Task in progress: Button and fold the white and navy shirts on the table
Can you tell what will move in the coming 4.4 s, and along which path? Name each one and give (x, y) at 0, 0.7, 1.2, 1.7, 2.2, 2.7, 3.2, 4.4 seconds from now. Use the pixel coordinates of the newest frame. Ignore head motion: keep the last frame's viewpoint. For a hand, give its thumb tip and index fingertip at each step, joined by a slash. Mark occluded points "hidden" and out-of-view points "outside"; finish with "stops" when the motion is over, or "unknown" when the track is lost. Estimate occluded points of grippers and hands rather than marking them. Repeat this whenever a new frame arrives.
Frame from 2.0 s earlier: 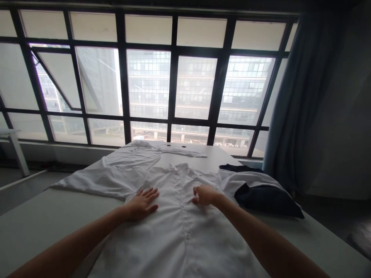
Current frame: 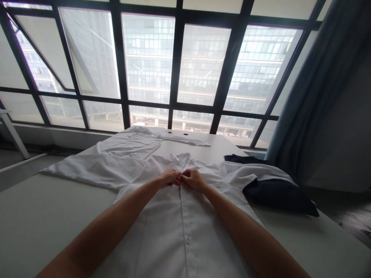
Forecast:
left hand: (186, 174)/(182, 180) (185, 173)/(181, 178) (179, 174)/(178, 172) (178, 178)/(178, 174) (182, 167)/(181, 168) (182, 165)/(179, 169) (183, 165)/(181, 168) (182, 166)/(178, 171)
right hand: (181, 177)/(180, 178) (182, 175)/(182, 180) (187, 173)/(188, 175) (191, 174)/(194, 175) (186, 160)/(186, 162) (183, 167)/(182, 169) (183, 168)/(182, 173) (182, 169)/(180, 170)

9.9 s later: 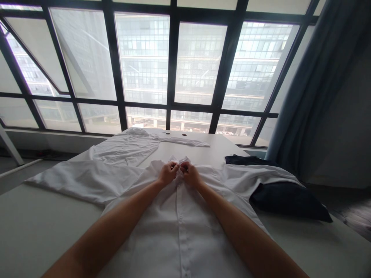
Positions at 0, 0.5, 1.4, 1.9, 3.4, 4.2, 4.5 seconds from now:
left hand: (181, 165)/(180, 167) (181, 166)/(182, 168) (179, 172)/(179, 170) stops

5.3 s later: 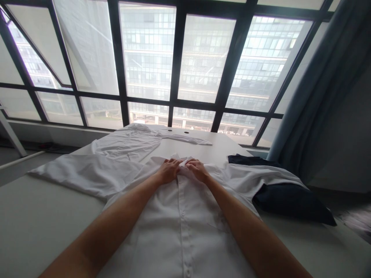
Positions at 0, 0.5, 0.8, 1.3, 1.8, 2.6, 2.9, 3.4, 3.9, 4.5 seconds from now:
left hand: (179, 169)/(185, 163) (176, 173)/(185, 160) (176, 174)/(185, 161) (175, 161)/(175, 164) (188, 170)/(178, 169) (178, 169)/(181, 168) (176, 167)/(177, 159) (172, 176)/(179, 165) (171, 175)/(178, 166) (180, 153)/(176, 156)
right hand: (186, 166)/(184, 169) (190, 170)/(186, 169) (187, 165)/(185, 164) (198, 164)/(194, 164) (194, 171)/(194, 173) (200, 161)/(199, 161) (201, 168)/(199, 161) (198, 167)/(193, 159) (202, 162)/(197, 156) (199, 162)/(192, 154)

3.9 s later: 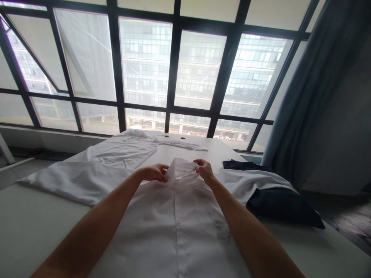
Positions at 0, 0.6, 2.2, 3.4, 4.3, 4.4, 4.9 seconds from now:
left hand: (167, 181)/(175, 172) (176, 159)/(172, 162) (169, 171)/(174, 158) (168, 159)/(170, 152) (168, 167)/(168, 168) (169, 167)/(169, 168) (170, 167)/(166, 170)
right hand: (197, 168)/(193, 162) (195, 168)/(188, 160) (199, 161)/(197, 157) (179, 167)/(178, 168) (179, 172)/(176, 172) (179, 174)/(176, 171) (173, 176)/(177, 180)

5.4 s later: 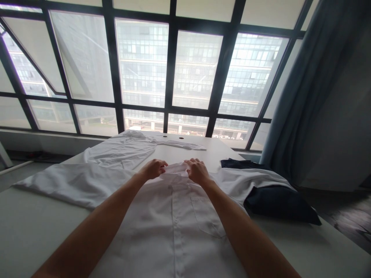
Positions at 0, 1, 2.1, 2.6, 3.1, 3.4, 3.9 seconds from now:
white button-up shirt: (174, 215) (174, 214) (174, 213) (173, 211) (175, 205) (174, 199) (177, 196)
left hand: (164, 171)/(168, 168) (165, 167)/(165, 169) (174, 173)/(177, 168) (152, 173)/(154, 170) (149, 164)/(146, 164) (150, 158)/(145, 155) (164, 173)/(163, 168)
right hand: (188, 170)/(184, 162) (192, 164)/(188, 163) (192, 164)/(191, 162) (199, 175)/(200, 170) (199, 171)/(204, 166) (199, 166)/(203, 163) (198, 162)/(199, 159)

